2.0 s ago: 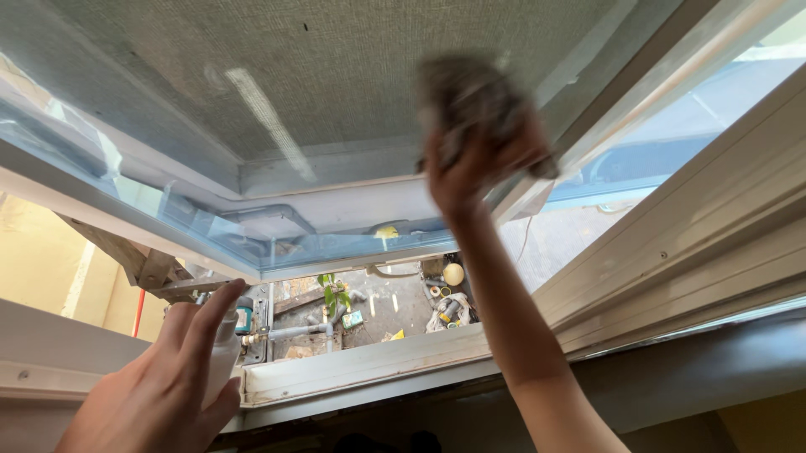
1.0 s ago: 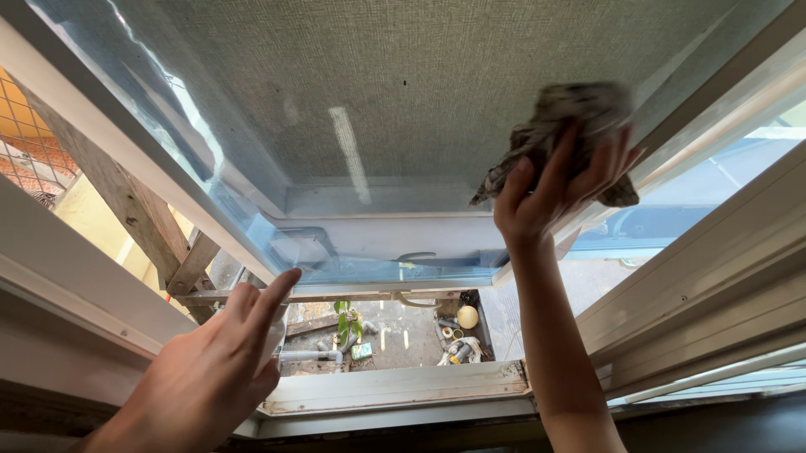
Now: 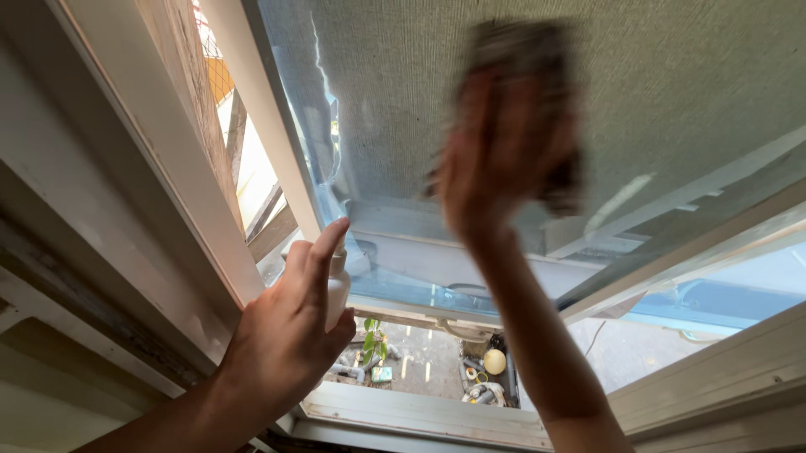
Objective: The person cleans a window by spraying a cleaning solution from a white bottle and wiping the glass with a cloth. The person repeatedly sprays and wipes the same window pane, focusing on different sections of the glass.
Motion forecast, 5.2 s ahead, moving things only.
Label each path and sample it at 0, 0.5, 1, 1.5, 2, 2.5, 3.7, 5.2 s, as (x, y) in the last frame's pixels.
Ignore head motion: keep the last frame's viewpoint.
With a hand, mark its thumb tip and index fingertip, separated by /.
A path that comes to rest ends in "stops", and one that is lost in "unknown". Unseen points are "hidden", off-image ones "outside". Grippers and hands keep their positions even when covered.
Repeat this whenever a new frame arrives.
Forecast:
gray checkered cloth: (519, 101) (604, 171) (403, 215) (379, 105) (627, 210) (505, 238) (679, 120) (545, 187)
white spray bottle: (335, 292) (330, 290) (308, 297) (329, 302) (343, 313) (358, 308) (355, 309) (342, 311)
left hand: (351, 318)/(344, 214) (339, 320)/(334, 216) (317, 324)/(310, 224) (336, 330)/(332, 229) (348, 341)/(357, 235) (371, 347)/(377, 236) (361, 339)/(368, 236) (340, 345)/(354, 249)
right hand: (463, 146)/(472, 109) (548, 179)/(583, 150) (381, 229)/(364, 206) (348, 142)/(343, 99) (547, 202)/(568, 180) (471, 240)/(476, 220) (533, 168)/(566, 141) (491, 206)/(526, 176)

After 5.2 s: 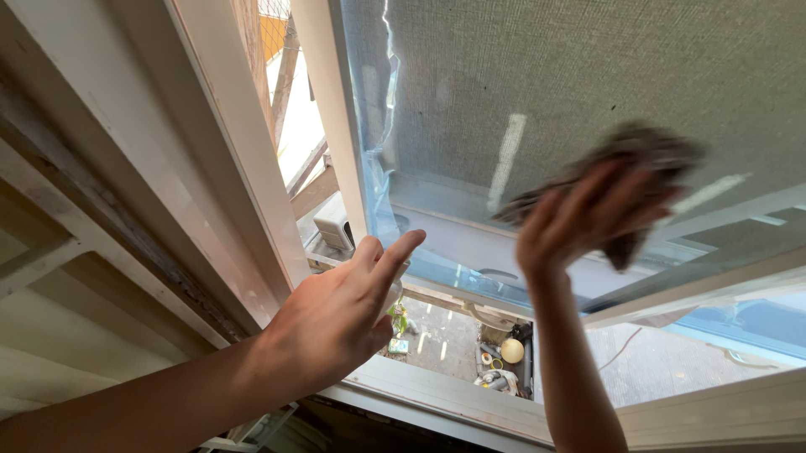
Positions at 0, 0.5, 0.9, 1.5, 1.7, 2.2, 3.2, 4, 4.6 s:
gray checkered cloth: (620, 186) (615, 261) (495, 237) (589, 208) (483, 235) (470, 180) (423, 226) (421, 230) (634, 213)
left hand: (387, 327)/(412, 230) (381, 326)/(413, 228) (378, 325)/(415, 231) (375, 329)/(414, 232) (369, 330)/(408, 231) (368, 329)/(396, 233) (356, 324)/(379, 230) (348, 321)/(377, 233) (353, 344)/(387, 246)
right hand: (553, 199)/(600, 171) (580, 259)/(610, 241) (473, 251)/(470, 227) (533, 227)/(559, 202) (455, 248)/(449, 227) (442, 202)/(451, 169) (398, 234)/(389, 212) (391, 241)/(381, 218) (583, 217)/(643, 206)

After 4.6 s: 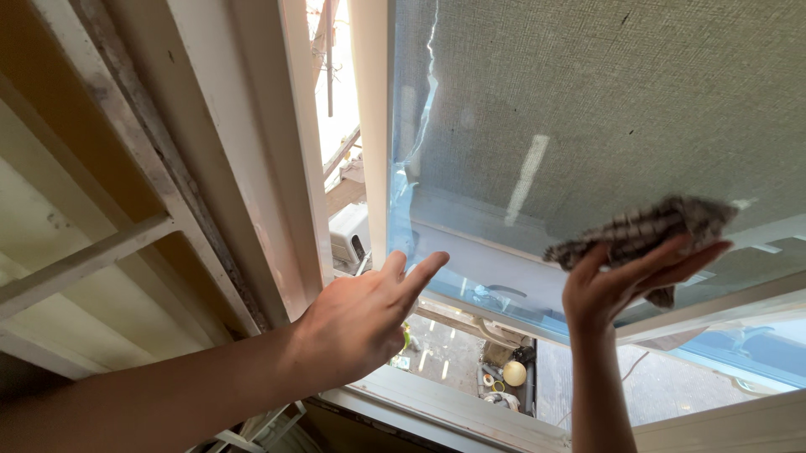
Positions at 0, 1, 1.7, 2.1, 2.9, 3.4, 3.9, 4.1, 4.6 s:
gray checkered cloth: (649, 237) (510, 252) (574, 244) (575, 292) (538, 293) (534, 271) (598, 255) (533, 269) (557, 252)
right hand: (600, 238)/(657, 230) (482, 270)/(482, 248) (550, 256)/(572, 237) (569, 302)/(591, 297) (542, 291)/(562, 292) (523, 275)/(537, 267) (585, 267)/(613, 261) (518, 278)/(523, 269) (548, 258)/(552, 253)

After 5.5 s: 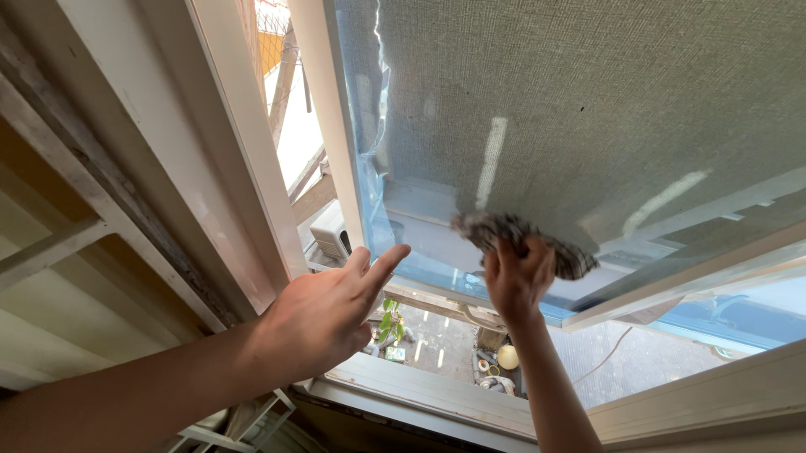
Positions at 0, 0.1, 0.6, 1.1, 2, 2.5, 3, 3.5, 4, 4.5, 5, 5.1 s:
gray checkered cloth: (524, 242) (549, 261) (562, 215) (612, 225) (553, 241) (597, 254) (564, 275) (506, 265) (543, 252) (629, 248) (569, 278) (613, 269)
right hand: (504, 246)/(504, 238) (535, 260)/(538, 254) (548, 225)/(551, 209) (608, 241)/(619, 227) (543, 243)/(541, 245) (592, 259)/(593, 251) (558, 273)/(558, 273) (493, 271)/(495, 263) (539, 256)/(537, 259) (624, 256)/(641, 239) (553, 276)/(565, 264) (605, 272)/(626, 260)

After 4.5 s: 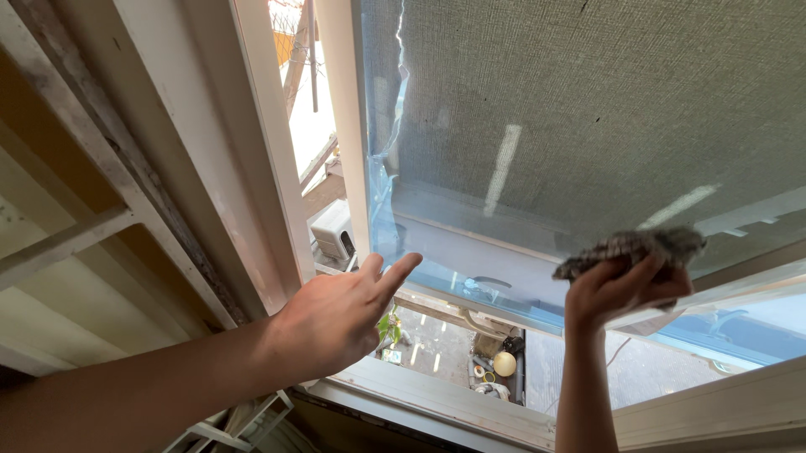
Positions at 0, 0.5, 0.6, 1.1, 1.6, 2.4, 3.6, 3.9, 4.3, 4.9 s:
gray checkered cloth: (633, 254) (573, 282) (617, 274) (536, 268) (545, 240) (510, 265) (533, 243) (573, 268) (564, 245) (592, 219)
right hand: (629, 262)/(646, 246) (556, 281)/(569, 269) (609, 277)/(630, 266) (522, 270)/(524, 266) (537, 246)/(537, 236) (496, 269)/(497, 263) (527, 249)/(528, 252) (568, 270)/(571, 260) (566, 247)/(568, 240) (592, 223)/(599, 203)

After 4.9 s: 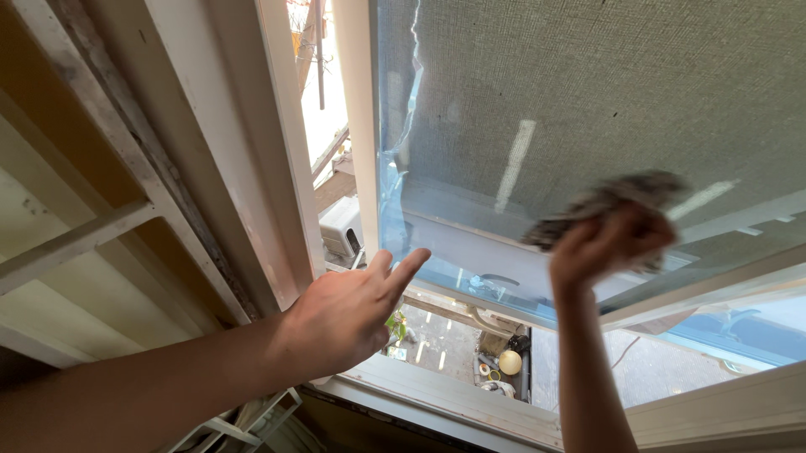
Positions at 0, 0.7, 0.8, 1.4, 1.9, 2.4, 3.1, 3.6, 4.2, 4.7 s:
gray checkered cloth: (609, 214) (626, 192) (553, 180) (620, 189) (496, 243) (440, 192) (636, 215) (640, 267) (654, 256) (607, 206)
white spray bottle: hidden hidden hidden hidden hidden hidden hidden (454, 277) (593, 278) (584, 331)
left hand: (380, 330)/(417, 244) (378, 326)/(412, 248) (375, 325)/(411, 247) (376, 324)/(414, 247) (370, 327)/(413, 243) (376, 322)/(415, 244) (397, 327)/(436, 234) (445, 307)/(483, 210) (607, 283)/(645, 171) (599, 300)/(584, 221)
right hand: (609, 218)/(617, 198) (619, 198)/(637, 172) (549, 190)/(562, 167) (600, 197)/(607, 183) (471, 248)/(472, 237) (412, 199)/(403, 183) (639, 214)/(659, 204) (641, 269)/(648, 268) (618, 254)/(625, 238) (558, 213)/(569, 189)

